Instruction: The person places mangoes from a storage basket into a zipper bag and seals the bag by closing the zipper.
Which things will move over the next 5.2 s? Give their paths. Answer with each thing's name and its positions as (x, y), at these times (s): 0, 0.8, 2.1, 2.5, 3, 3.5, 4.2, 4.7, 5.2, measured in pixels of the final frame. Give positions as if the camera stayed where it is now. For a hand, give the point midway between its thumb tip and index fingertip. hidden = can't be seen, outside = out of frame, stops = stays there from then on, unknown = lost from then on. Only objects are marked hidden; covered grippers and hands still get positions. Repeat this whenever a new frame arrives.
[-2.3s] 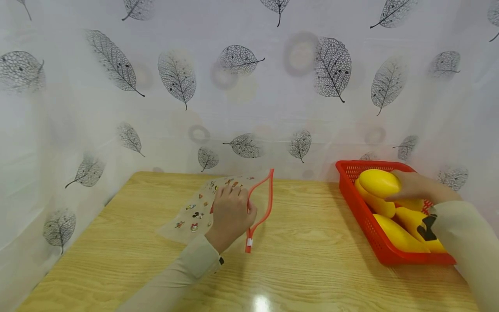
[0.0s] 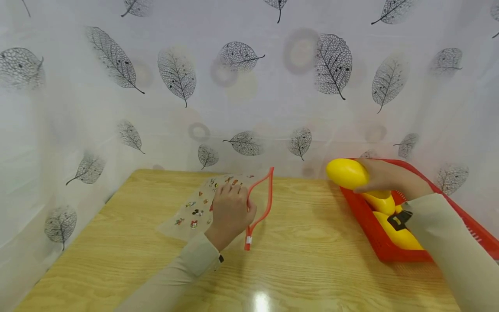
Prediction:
yellow mango: (354, 176) (347, 175) (341, 175) (338, 175) (332, 175) (327, 175) (318, 177) (309, 180) (303, 183)
right hand: (353, 179) (346, 177) (340, 177) (337, 178) (332, 178) (328, 178) (321, 180) (312, 183) (306, 186)

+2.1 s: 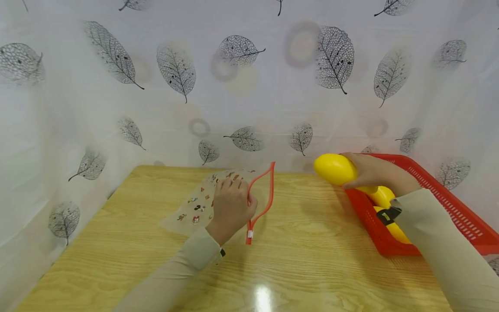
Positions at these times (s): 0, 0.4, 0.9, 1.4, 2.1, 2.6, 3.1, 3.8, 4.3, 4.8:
yellow mango: (342, 171) (339, 171) (333, 171) (328, 171) (319, 173) (310, 176) (304, 179) (295, 184) (288, 187) (284, 190)
right hand: (341, 173) (338, 173) (333, 174) (329, 174) (322, 175) (313, 178) (307, 181) (299, 185) (292, 188) (286, 191)

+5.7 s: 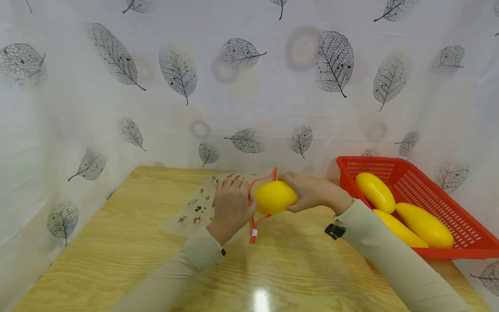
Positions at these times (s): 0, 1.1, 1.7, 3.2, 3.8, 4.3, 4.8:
clear zipper bag with red zipper: (227, 205) (229, 205) (222, 205) (216, 207) (217, 205) (223, 200) (226, 193)
yellow mango: (279, 197) (273, 199) (269, 202) (251, 219) (250, 210) (233, 201) (224, 202)
left hand: (248, 194) (248, 192) (246, 189) (242, 192) (234, 187) (228, 181) (224, 173)
right hand: (282, 195) (274, 198) (273, 202) (265, 202) (263, 190) (262, 168) (259, 152)

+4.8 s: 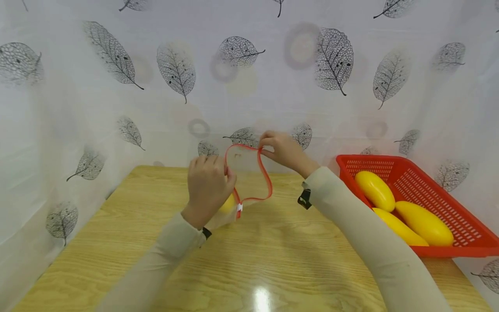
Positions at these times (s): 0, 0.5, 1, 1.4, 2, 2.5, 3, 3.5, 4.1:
yellow mango: (223, 201) (226, 204) (231, 208) (226, 213) (221, 210) stops
left hand: (223, 173) (231, 177) (237, 176) (234, 176) stops
right hand: (258, 152) (263, 143) (264, 133) (261, 139) (268, 140) (290, 143) (327, 151) (353, 159) (368, 165)

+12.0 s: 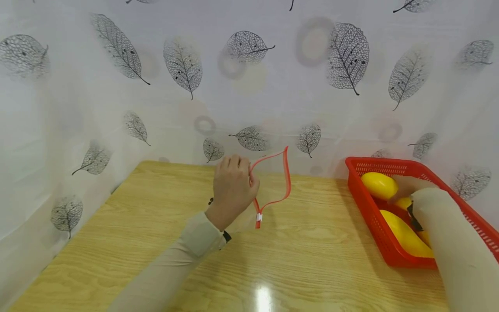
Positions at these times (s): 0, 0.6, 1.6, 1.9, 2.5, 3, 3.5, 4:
yellow mango: hidden hidden hidden hidden hidden (396, 174) (391, 171) (381, 169)

